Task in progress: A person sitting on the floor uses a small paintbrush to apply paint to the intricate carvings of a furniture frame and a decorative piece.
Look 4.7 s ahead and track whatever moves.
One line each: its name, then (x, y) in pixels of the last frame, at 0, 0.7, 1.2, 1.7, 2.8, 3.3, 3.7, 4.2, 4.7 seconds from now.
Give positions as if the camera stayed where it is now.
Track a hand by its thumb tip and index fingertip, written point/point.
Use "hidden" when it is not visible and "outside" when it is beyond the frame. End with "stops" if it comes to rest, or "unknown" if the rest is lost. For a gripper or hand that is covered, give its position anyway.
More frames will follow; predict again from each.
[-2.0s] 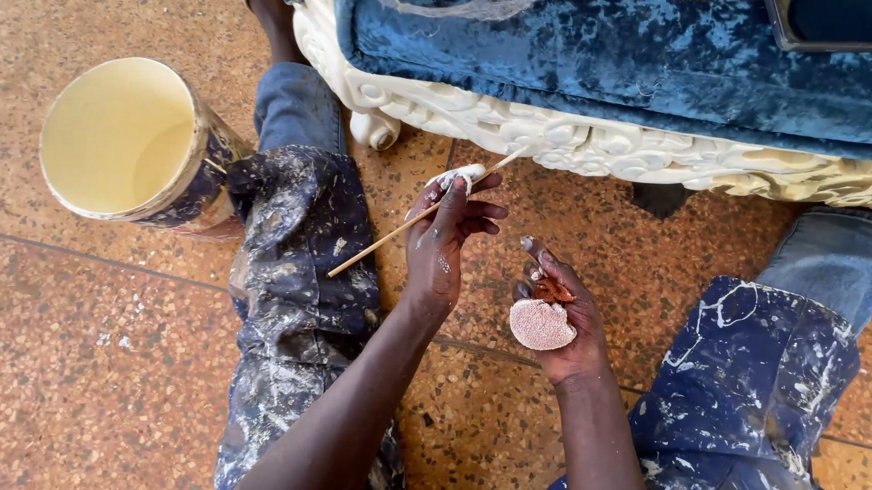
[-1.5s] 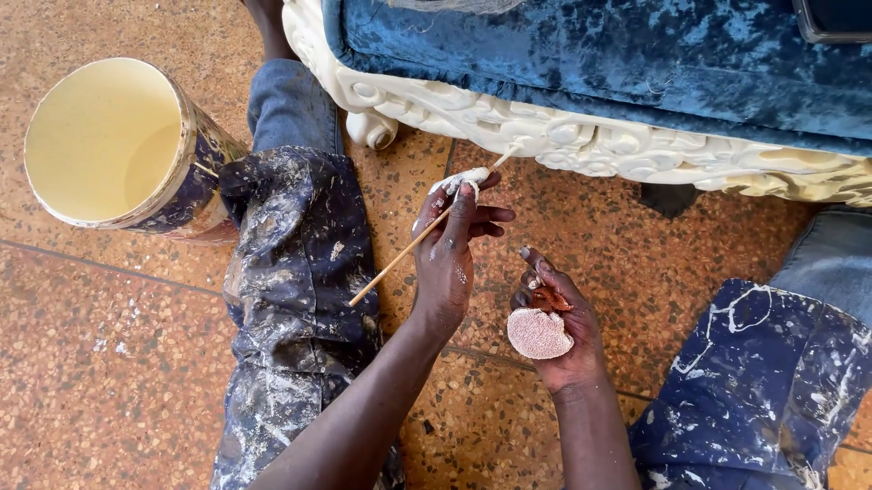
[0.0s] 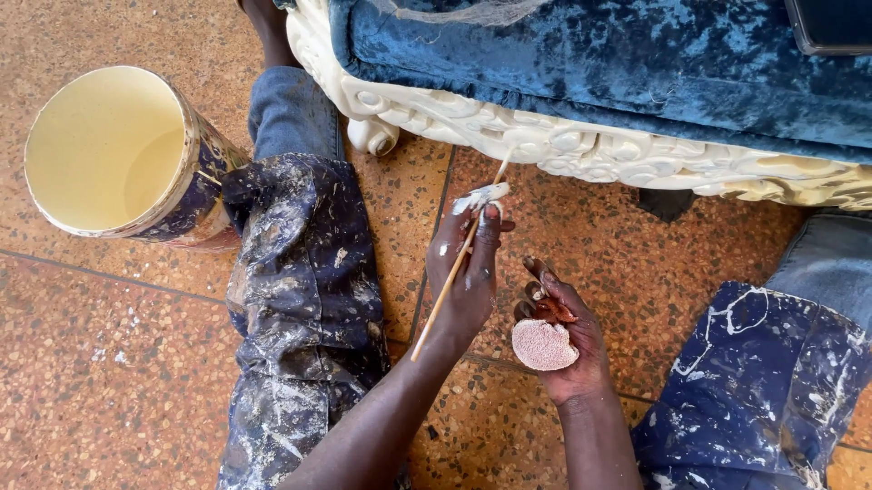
thin wooden paintbrush: (463, 252) (482, 261) (456, 260) (455, 366) (597, 310) outside (18, 151) outside (104, 244)
pink and orange sponge pad: (544, 339) (550, 347) (563, 353) (544, 363) (635, 397) (353, 381) (191, 343) (192, 339) (343, 317)
left hand: (489, 210)/(495, 195) (512, 226)/(511, 205) (485, 228)/(487, 216) (492, 329)/(497, 305) (643, 282)/(647, 258) outside (78, 159)/(96, 161) outside (73, 296)/(123, 225)
right hand: (549, 279)/(534, 261) (557, 293)/(539, 272) (568, 301)/(551, 280) (548, 339)/(528, 295) (663, 341)/(636, 311) (330, 296)/(319, 263) (128, 285)/(177, 249) (158, 279)/(166, 256) (327, 254)/(329, 235)

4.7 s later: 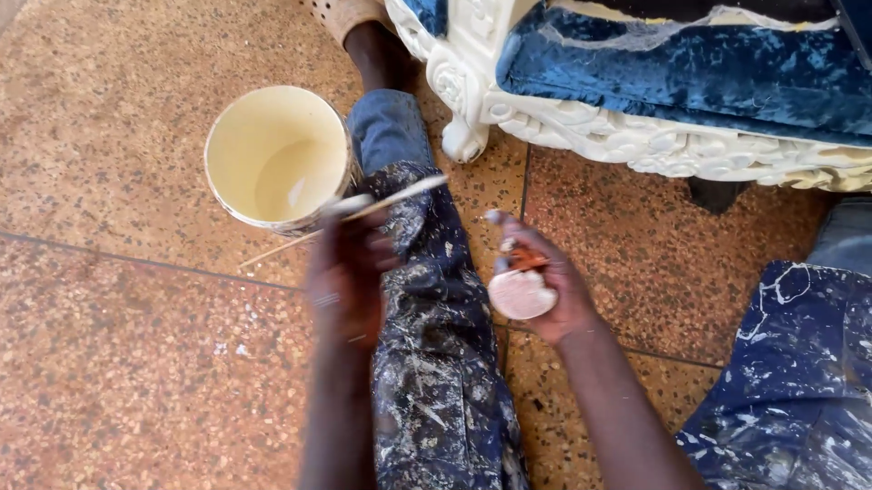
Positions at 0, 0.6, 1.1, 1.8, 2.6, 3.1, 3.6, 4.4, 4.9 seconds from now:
thin wooden paintbrush: (345, 220) (527, 189) (544, 186) (555, 192) (529, 180) (527, 186) (530, 185) (591, 206) (589, 217)
pink and orange sponge pad: (522, 290) (610, 309) (603, 312) (608, 306) (601, 306) (605, 299) (601, 304) (607, 311) (617, 317)
left hand: (334, 264)/(347, 206) (563, 165)/(570, 164) (567, 161)/(571, 152) (578, 162)/(581, 154) (537, 167)/(563, 155) (544, 172)/(560, 160) (548, 169)/(564, 159) (601, 191)/(593, 154) (605, 196)/(606, 174)
right hand: (515, 233)/(497, 219) (607, 258)/(593, 250) (599, 265)/(593, 262) (607, 252)/(598, 255) (596, 253)/(582, 245) (602, 247)/(584, 236) (598, 253)/(583, 241) (606, 262)/(600, 259) (622, 266)/(608, 256)

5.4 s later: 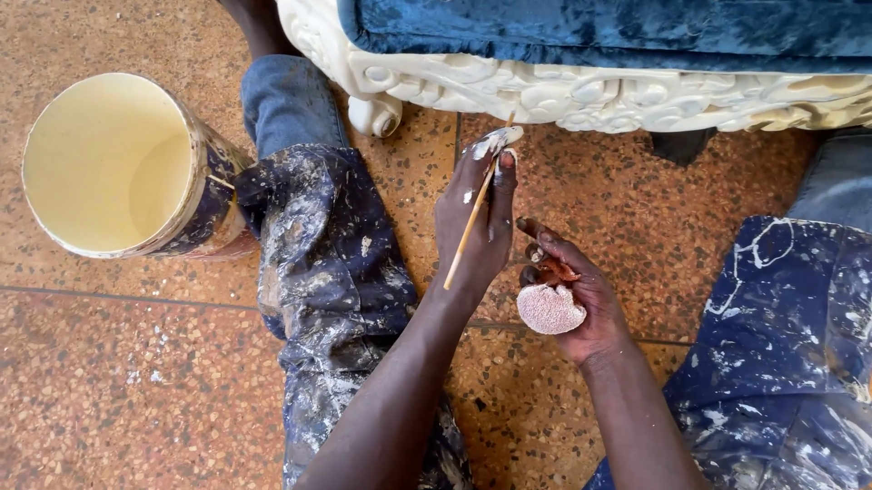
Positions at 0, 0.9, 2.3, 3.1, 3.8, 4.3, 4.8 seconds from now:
thin wooden paintbrush: (482, 193) (544, 206) (495, 219) outside outside (60, 322) (499, 197)
pink and orange sponge pad: (550, 304) (551, 308) (567, 327) (388, 358) (345, 362) (436, 357) (567, 313)
left hand: (510, 164)/(506, 136) (514, 210)/(526, 148) (518, 188)/(525, 158) outside/(2, 246) outside (48, 309)/(79, 289) (530, 178)/(523, 147)
right hand: (547, 245)/(532, 227) (556, 253)/(545, 250) (571, 268)/(544, 243) (360, 296)/(331, 267) (321, 301)/(299, 277) (415, 294)/(396, 266) (570, 242)/(533, 217)

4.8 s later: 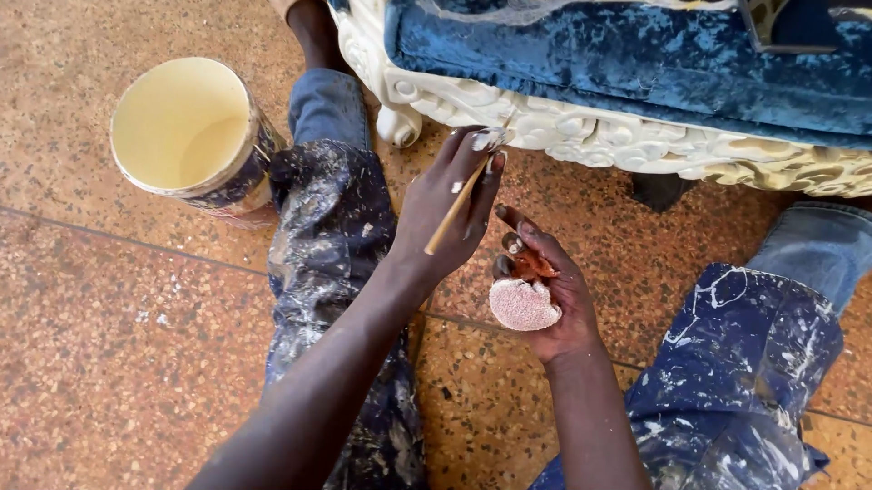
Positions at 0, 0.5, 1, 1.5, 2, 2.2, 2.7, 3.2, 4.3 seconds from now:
thin wooden paintbrush: (471, 182) (500, 169) (509, 169) (449, 171) (497, 178) (492, 178) (499, 168) (497, 168) (511, 174)
left hand: (498, 168)/(496, 143) (513, 150)/(499, 126) (515, 150)/(502, 124) (494, 148)/(493, 142) (507, 156)/(496, 124) (503, 160)/(499, 132) (488, 160)/(503, 120) (469, 159)/(491, 118) (482, 173)/(496, 119)
right hand: (531, 234)/(507, 213) (546, 242)/(527, 221) (545, 249)/(521, 225) (549, 237)/(527, 214) (540, 234)/(516, 209) (541, 228)/(517, 209) (530, 225)/(511, 211) (526, 239)/(510, 230) (532, 245)/(519, 241)

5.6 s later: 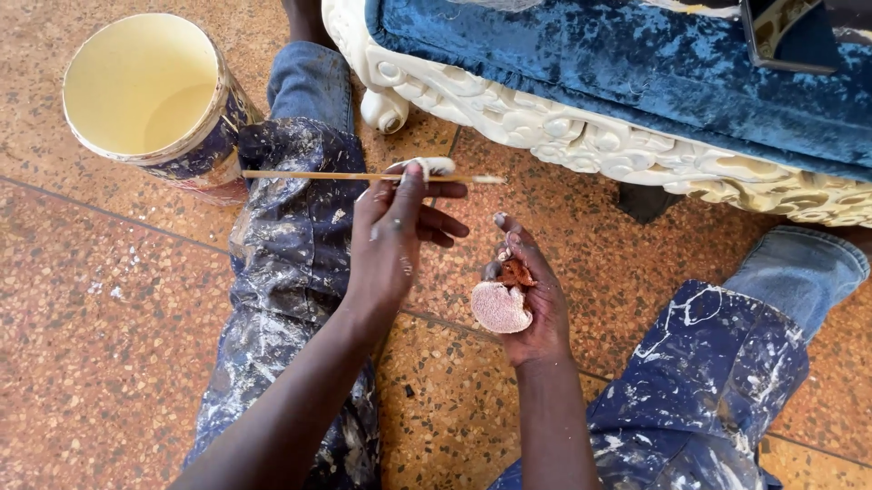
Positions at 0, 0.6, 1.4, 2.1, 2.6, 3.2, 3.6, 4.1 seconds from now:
thin wooden paintbrush: (373, 177) (369, 179) (350, 178) (431, 167) (458, 153) (470, 185) (470, 177) (468, 169)
pink and orange sponge pad: (501, 301) (491, 286) (493, 286) (491, 286) (490, 290) (490, 292) stops
left hand: (410, 166)/(440, 168) (384, 169)/(417, 183) (382, 173)/(409, 171) (466, 135)/(472, 110) (476, 138)/(479, 111) (462, 169)/(478, 125) (455, 168)/(475, 118) (472, 161)/(479, 117)
right hand: (516, 241)/(504, 220) (497, 219)/(509, 208) (497, 221)/(511, 211) (486, 225)/(503, 201) (486, 229)/(501, 210) (487, 230)/(500, 212) stops

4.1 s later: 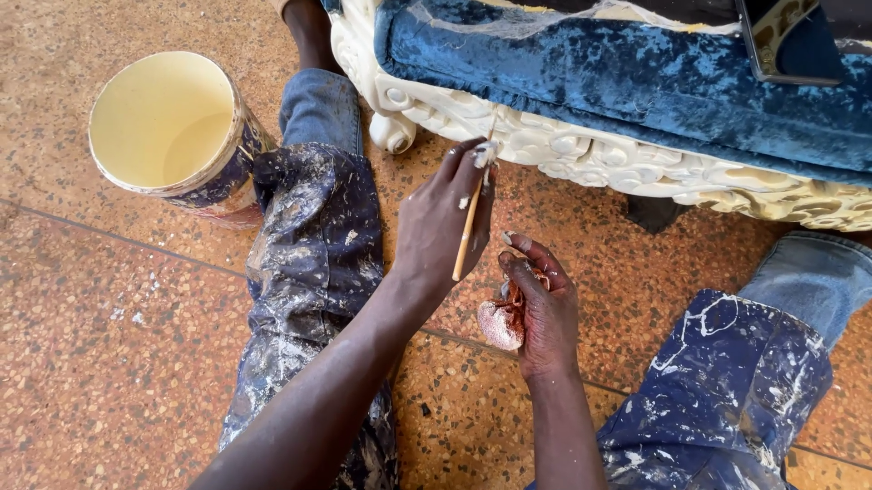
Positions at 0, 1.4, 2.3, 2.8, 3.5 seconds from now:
thin wooden paintbrush: (477, 195) (514, 239) (455, 282) (450, 273) (441, 258)
pink and orange sponge pad: (503, 320) (520, 334) (554, 327) (564, 328) (553, 327)
left hand: (480, 187)/(486, 145) (537, 219)/(542, 201) (495, 280)/(507, 256) (482, 274)/(497, 258) (441, 253)/(470, 246)
right hand: (497, 260)/(507, 240) (528, 284)/(534, 264) (575, 264)/(578, 263) (586, 267)/(590, 246) (575, 269)/(577, 260)

